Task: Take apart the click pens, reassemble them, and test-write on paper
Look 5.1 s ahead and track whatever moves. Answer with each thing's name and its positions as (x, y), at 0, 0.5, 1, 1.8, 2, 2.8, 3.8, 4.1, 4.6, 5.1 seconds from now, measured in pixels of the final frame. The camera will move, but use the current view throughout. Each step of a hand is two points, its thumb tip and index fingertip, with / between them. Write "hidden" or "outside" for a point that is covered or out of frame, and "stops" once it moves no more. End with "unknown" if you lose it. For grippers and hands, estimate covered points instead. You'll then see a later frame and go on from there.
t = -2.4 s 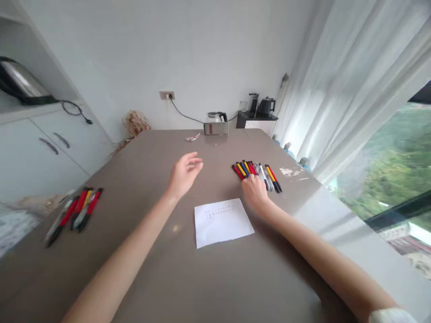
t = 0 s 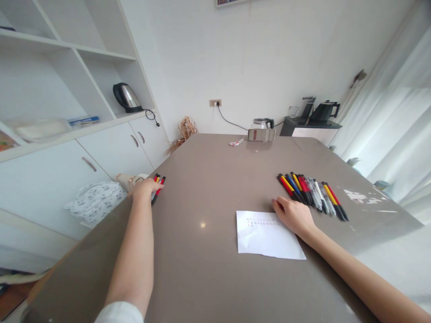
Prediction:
yellow click pen barrel: hidden hidden hidden hidden hidden (268, 195) (267, 191) (262, 187) (253, 178) (251, 176)
red and black click pen: (286, 187) (286, 187) (286, 187) (286, 187) (286, 187) (286, 187) (286, 187) (286, 185) (270, 198) (276, 183)
small bunch of red, yellow and grey pens: hidden (176, 184) (194, 185) stops
right hand: (275, 203)/(281, 211) (276, 203)/(281, 210) (276, 203)/(281, 210) (276, 203)/(281, 210) (276, 202)/(281, 210) (285, 190)/(282, 202) (289, 189)/(285, 201) (295, 187)/(290, 198) (276, 198)/(271, 193) (282, 189)/(280, 190)

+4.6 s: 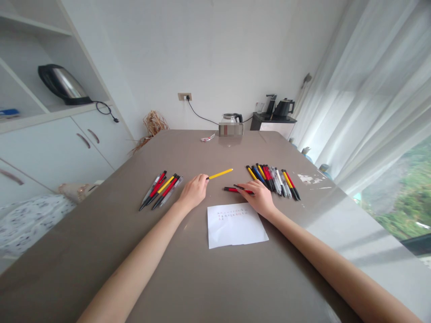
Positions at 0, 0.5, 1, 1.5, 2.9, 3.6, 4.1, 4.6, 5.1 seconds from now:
yellow click pen barrel: (221, 173) (219, 171) (219, 172) (219, 172) (227, 178) (245, 181) stops
black pen grip section: hidden hidden hidden hidden (213, 179) (225, 183) stops
red and black click pen: (238, 190) (244, 175) (255, 170) (268, 169) (267, 179) stops
large bunch of multicoloured pens: (273, 180) (273, 180) (280, 180) (291, 182) (287, 181) stops
left hand: (207, 182)/(209, 180) (206, 181)/(208, 180) (207, 181)/(208, 181) (207, 181)/(208, 181) (211, 184)/(216, 179) (219, 187)/(221, 184) (221, 183)/(221, 190) (224, 183)/(224, 178) (220, 180)/(219, 192)
right hand: (242, 190)/(238, 186) (248, 181)/(247, 182) (258, 175)/(258, 178) (269, 176)/(268, 178) (240, 171)/(234, 178) (240, 171)/(229, 181) (234, 178)/(230, 187) (236, 178)/(233, 187) (236, 179)/(236, 189)

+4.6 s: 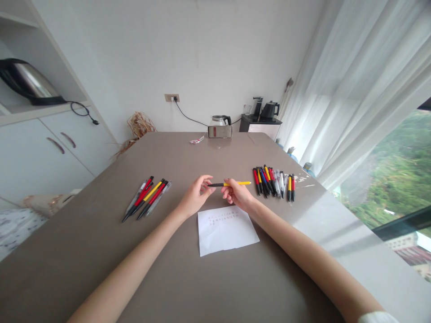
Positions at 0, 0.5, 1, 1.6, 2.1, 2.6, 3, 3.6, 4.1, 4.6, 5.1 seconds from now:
yellow click pen barrel: (237, 183) (236, 184) (236, 184) (237, 184) (235, 185) (236, 185) (236, 184) (239, 183) (239, 183) (241, 182) (248, 177)
black pen grip section: (216, 185) (216, 186) (216, 184) (216, 184) (214, 186) (215, 184) (214, 184) (203, 179) (199, 179) (198, 177) (204, 190)
thin ink refill: hidden hidden hidden hidden hidden hidden hidden (220, 180) (217, 181) (217, 178) (225, 171)
small metal pen spring: hidden hidden hidden hidden hidden hidden hidden hidden (210, 180) (210, 177) (216, 169)
left hand: (213, 187)/(213, 182) (209, 185)/(209, 196) (210, 186)/(211, 186) (213, 189)/(213, 183) (207, 182)/(207, 196) (211, 187)/(211, 181) (207, 183)/(207, 181) (198, 177)/(199, 178) (194, 177)/(195, 177) (193, 176)/(194, 177) (206, 182)/(206, 183)
right hand: (226, 181)/(223, 191) (225, 182)/(226, 192) (225, 181)/(224, 191) (226, 181)/(224, 191) (224, 182)/(221, 192) (225, 180)/(221, 189) (225, 181)/(221, 186) (227, 178)/(224, 182) (228, 180)/(224, 181) (230, 179)/(227, 179) (238, 173)/(235, 173)

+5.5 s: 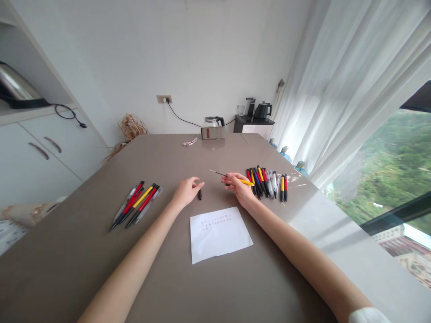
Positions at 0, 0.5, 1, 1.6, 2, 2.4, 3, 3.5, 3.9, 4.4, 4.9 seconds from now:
yellow click pen barrel: (242, 180) (232, 188) (234, 185) (229, 191) (226, 194) (231, 189) (235, 181) (234, 178) (233, 178) (233, 179) (238, 178)
thin ink refill: (220, 173) (208, 182) (218, 179) (212, 181) (206, 179) (199, 181) (202, 188) (205, 194) stops
small metal pen spring: (211, 170) (202, 178) hidden hidden hidden hidden hidden hidden hidden hidden hidden
left hand: (204, 184)/(201, 181) (201, 174)/(202, 175) (212, 189)/(209, 185) (214, 179)/(213, 181) (208, 175)/(208, 178) (199, 173)/(198, 175) (212, 185)/(208, 186) (213, 182)/(210, 184) (218, 187)/(220, 187) (216, 186)/(216, 185) (215, 185)/(217, 183)
right hand: (231, 176)/(229, 176) (220, 185)/(217, 183) (224, 182)/(223, 181) (219, 188)/(217, 184) (217, 190)/(212, 186) (222, 185)/(219, 181) (222, 181)/(219, 179) (222, 182)/(223, 181) (221, 182)/(222, 183) (222, 182)/(222, 181) (226, 180)/(224, 177)

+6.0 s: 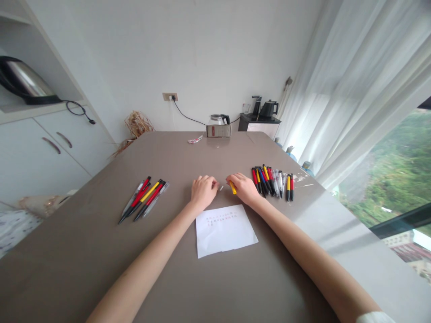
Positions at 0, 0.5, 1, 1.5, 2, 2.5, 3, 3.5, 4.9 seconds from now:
yellow click pen barrel: (233, 188) (232, 192) (235, 190) (235, 190) (235, 190) (232, 188) (225, 185) (222, 183) (222, 180)
small white click mechanism piece: (222, 188) (222, 188) (222, 188) (222, 188) (222, 188) (222, 188) hidden hidden (227, 166)
left hand: (218, 184)/(216, 186) (217, 183)/(216, 185) (203, 184)/(196, 188) (211, 185)/(205, 188) (207, 180)/(204, 184) (219, 184)/(220, 180) (224, 188)/(229, 185) (223, 178)/(224, 177) (224, 180)/(225, 174)
right hand: (231, 184)/(227, 182) (233, 187)/(225, 186) (235, 181)/(236, 184) (238, 185)/(242, 189) (231, 191)/(239, 190) (230, 184)/(234, 191) (227, 182)/(228, 188) (224, 182)/(226, 190) (233, 162)/(229, 165)

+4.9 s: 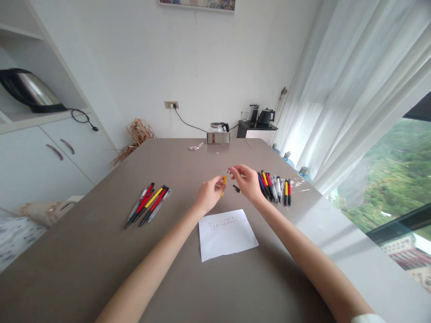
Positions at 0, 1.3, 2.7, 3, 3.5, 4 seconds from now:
yellow click pen barrel: (224, 186) (213, 184) (213, 186) (213, 186) (211, 182) (211, 183)
left hand: (225, 186)/(226, 180) (216, 181)/(216, 177) (216, 183)/(217, 180) (216, 182)/(216, 179) stops
right hand: (234, 169)/(230, 172) (222, 192)/(221, 192) (219, 175)/(215, 175) (219, 174)/(215, 174) (216, 187)/(216, 187) (221, 190)/(222, 187)

